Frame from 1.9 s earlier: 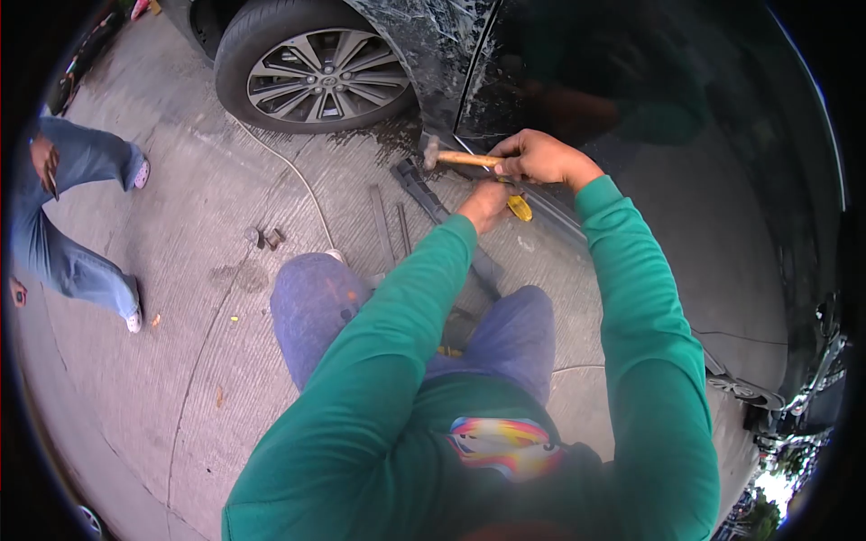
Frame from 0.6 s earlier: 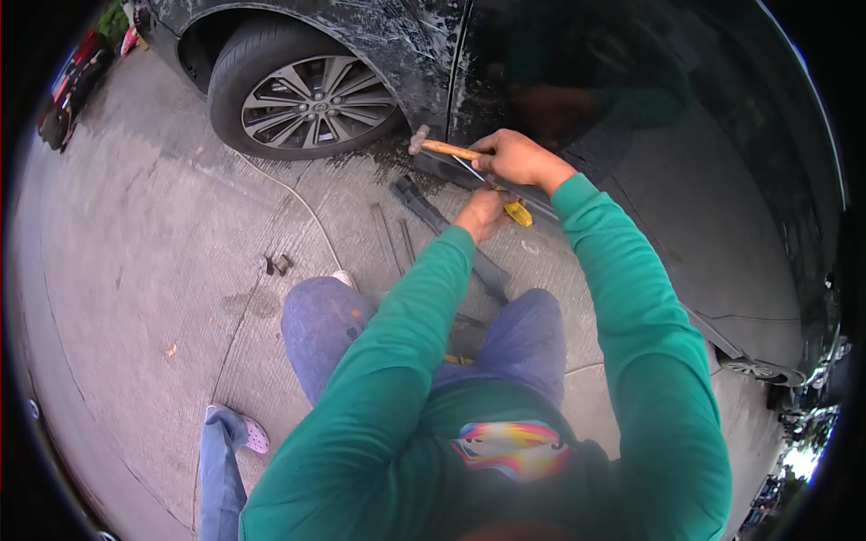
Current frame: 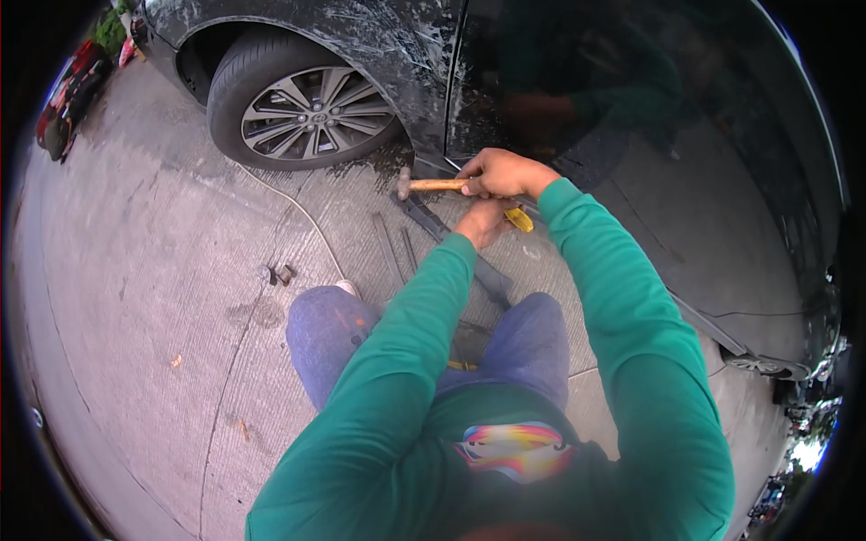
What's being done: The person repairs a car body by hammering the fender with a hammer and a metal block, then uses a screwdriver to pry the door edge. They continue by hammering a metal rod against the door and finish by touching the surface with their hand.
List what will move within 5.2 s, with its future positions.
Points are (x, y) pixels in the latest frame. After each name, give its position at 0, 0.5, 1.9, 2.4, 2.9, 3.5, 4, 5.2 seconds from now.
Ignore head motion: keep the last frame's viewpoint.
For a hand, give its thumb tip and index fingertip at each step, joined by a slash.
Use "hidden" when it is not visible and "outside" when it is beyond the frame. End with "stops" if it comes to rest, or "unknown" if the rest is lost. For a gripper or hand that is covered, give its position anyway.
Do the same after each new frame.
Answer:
small wooden-handled hammer: (437, 184) (452, 166) (439, 205) (463, 153) (460, 145) (456, 207) (537, 310) (560, 327)
yellow-handled screwdriver: (509, 211) (506, 208) (469, 177) (495, 203) (490, 205) (433, 228) hidden (358, 286)
left hand: (514, 192)/(521, 185) (513, 195)/(519, 187) (509, 191)/(516, 181) (512, 192)/(514, 186) (510, 202)/(504, 182) (452, 234)/(448, 222) (402, 297)/(405, 284) (412, 156)/(420, 151)
right hand: (466, 185)/(459, 176) (473, 174)/(472, 166) (472, 194)/(462, 179) (496, 170)/(493, 161) (500, 163)/(496, 153) (517, 219)/(506, 204) (559, 324)/(558, 320) unknown

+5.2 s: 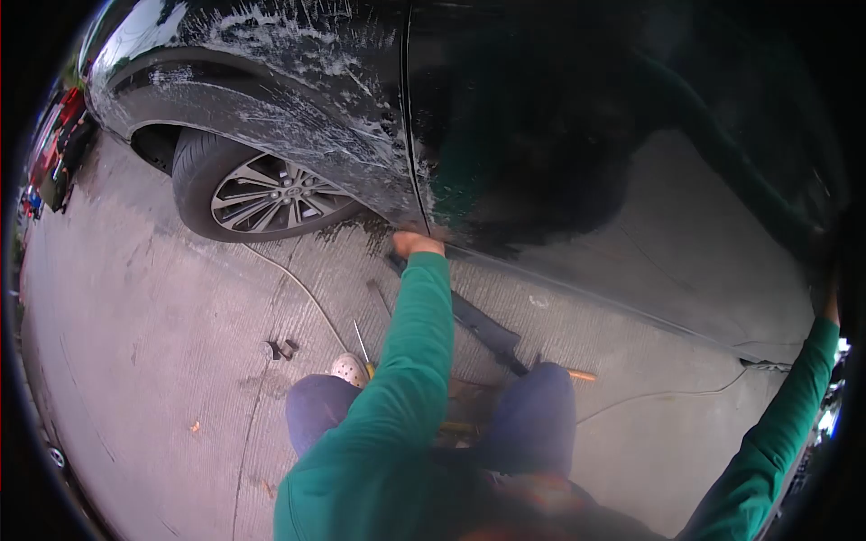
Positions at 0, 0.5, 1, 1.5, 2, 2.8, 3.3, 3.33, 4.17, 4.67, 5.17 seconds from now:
black car door: (629, 128) (629, 128) (629, 128) (629, 128) (629, 128) (629, 128) (744, 195) (743, 196) (717, 197) (727, 239) (653, 163)
left hand: (398, 224)/(407, 214) (378, 219)/(392, 206) (247, 120)/(194, 116) unknown

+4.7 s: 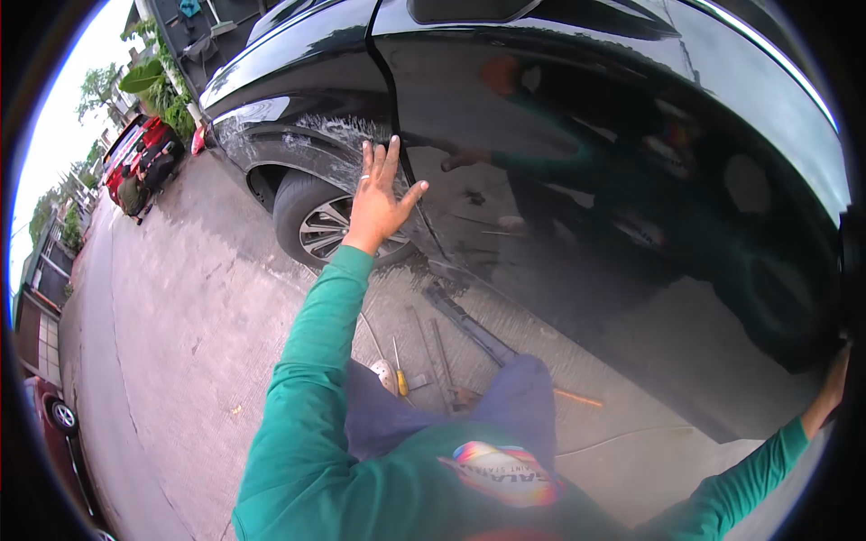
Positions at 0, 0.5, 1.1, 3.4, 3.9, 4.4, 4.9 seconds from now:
black car door: (629, 210) (597, 186) (604, 205) (668, 290) (660, 287) (652, 285) (602, 298)
left hand: (424, 183)/(393, 134) (395, 276)/(374, 242) (380, 303)/(363, 283) (413, 299)/(400, 281) unknown

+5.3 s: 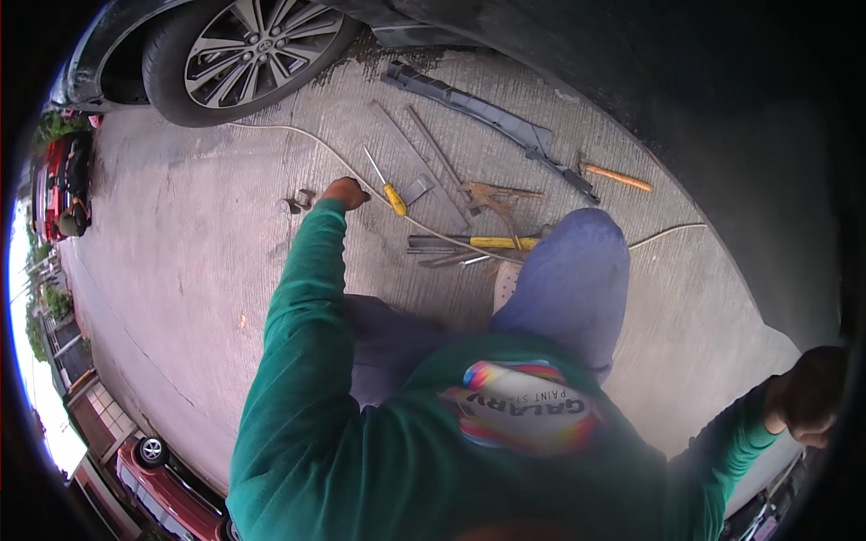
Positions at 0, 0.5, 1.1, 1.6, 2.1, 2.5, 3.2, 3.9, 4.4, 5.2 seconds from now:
black car door: (731, 108) (752, 128) (735, 116) (708, 87) (641, 63) (706, 70) stops
flat metal pry bar: (421, 161) (421, 161) (408, 156) (409, 149) (397, 152) (395, 161) (328, 87) (333, 57) (321, 136) (348, 206)
large yellow-handled ball-peen hammer: (498, 243) (498, 243) (498, 243) (498, 243) (498, 243) (498, 243) (498, 243) (498, 243) (478, 213) (449, 220)
left hand: (369, 193)/(357, 188) (355, 205)/(343, 195) (455, 205)/(443, 202) (448, 207)/(419, 197) (419, 205)/(403, 204) (403, 215)/(404, 221) (334, 256)/(343, 263) (345, 233)/(361, 241) (332, 284)/(338, 292) (354, 261)/(353, 273)

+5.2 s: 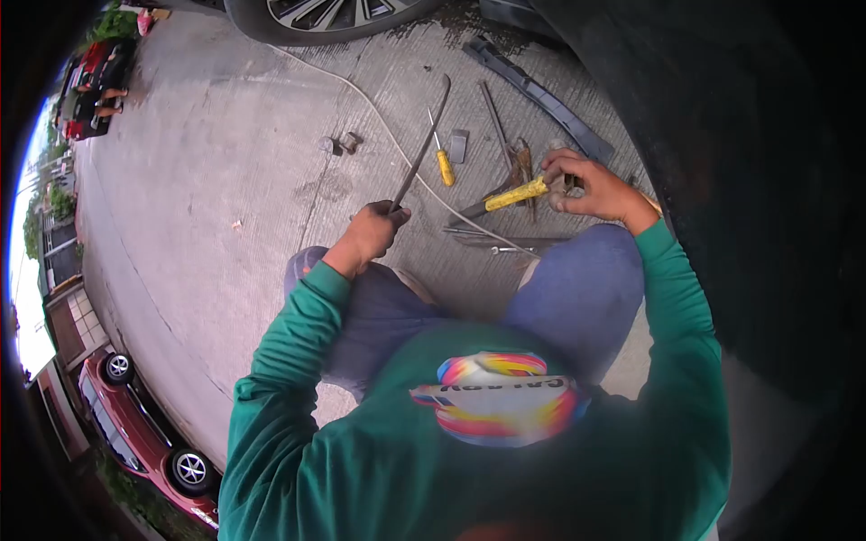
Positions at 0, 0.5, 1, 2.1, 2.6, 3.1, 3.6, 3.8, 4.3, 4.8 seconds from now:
flat metal pry bar: (424, 149) (392, 122) (422, 90) (490, 13) (528, 22) (500, 14) (486, 41) (491, 76) (478, 8) (469, 9)
large yellow-handled ball-peen hammer: (518, 195) (496, 171) (499, 114) (567, 83) (525, 122) (575, 115) (536, 81) (519, 115) (586, 109) (672, 107)
left hand: (407, 209)/(400, 222) (374, 247)/(372, 250) (393, 218)/(389, 227) (463, 165)/(463, 177) (488, 197)/(483, 204) (471, 169)/(473, 177) (450, 168)/(453, 176) (453, 225)/(452, 232) (439, 161)/(440, 173) (430, 157)/(424, 172)
right hand: (564, 199)/(552, 175) (560, 264)/(520, 196) (493, 109)/(481, 101) (564, 64)/(558, 52) (531, 98)/(533, 68) (573, 101)/(574, 71) (535, 76)/(542, 67) (519, 105)/(523, 80) (582, 89)/(578, 64) (654, 77)/(632, 65)

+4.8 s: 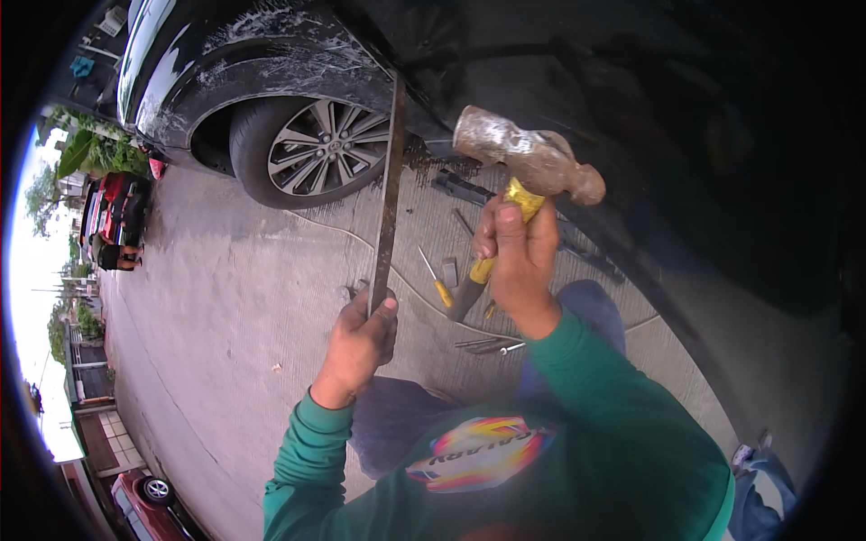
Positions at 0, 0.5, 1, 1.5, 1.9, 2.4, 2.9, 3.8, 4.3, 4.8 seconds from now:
flat metal pry bar: (390, 196) (414, 233) (385, 189) (397, 208) (383, 196) (375, 187) (384, 238) (392, 200) (398, 216) (392, 223)
large yellow-handled ball-peen hammer: (518, 206) (459, 242) (485, 222) (444, 245) (458, 229) (561, 207) (460, 244) (553, 206) (464, 242) (478, 232)
left hand: (393, 297)/(393, 306) (397, 348)/(394, 358) (386, 296)/(387, 308) (384, 339)/(382, 352) (378, 311)/(377, 322) (372, 296)/(380, 300) (372, 356)/(370, 367) (384, 299)/(387, 306) (389, 334)/(387, 346) (379, 314)/(378, 326)
right hand: (488, 200)/(485, 193) (446, 236)/(452, 229) (470, 220)/(472, 198) (434, 237)/(442, 224) (444, 225)/(450, 209) (531, 194)/(525, 171) (445, 241)/(452, 235) (526, 199)/(518, 194) (450, 236)/(458, 235) (460, 228)/(467, 221)

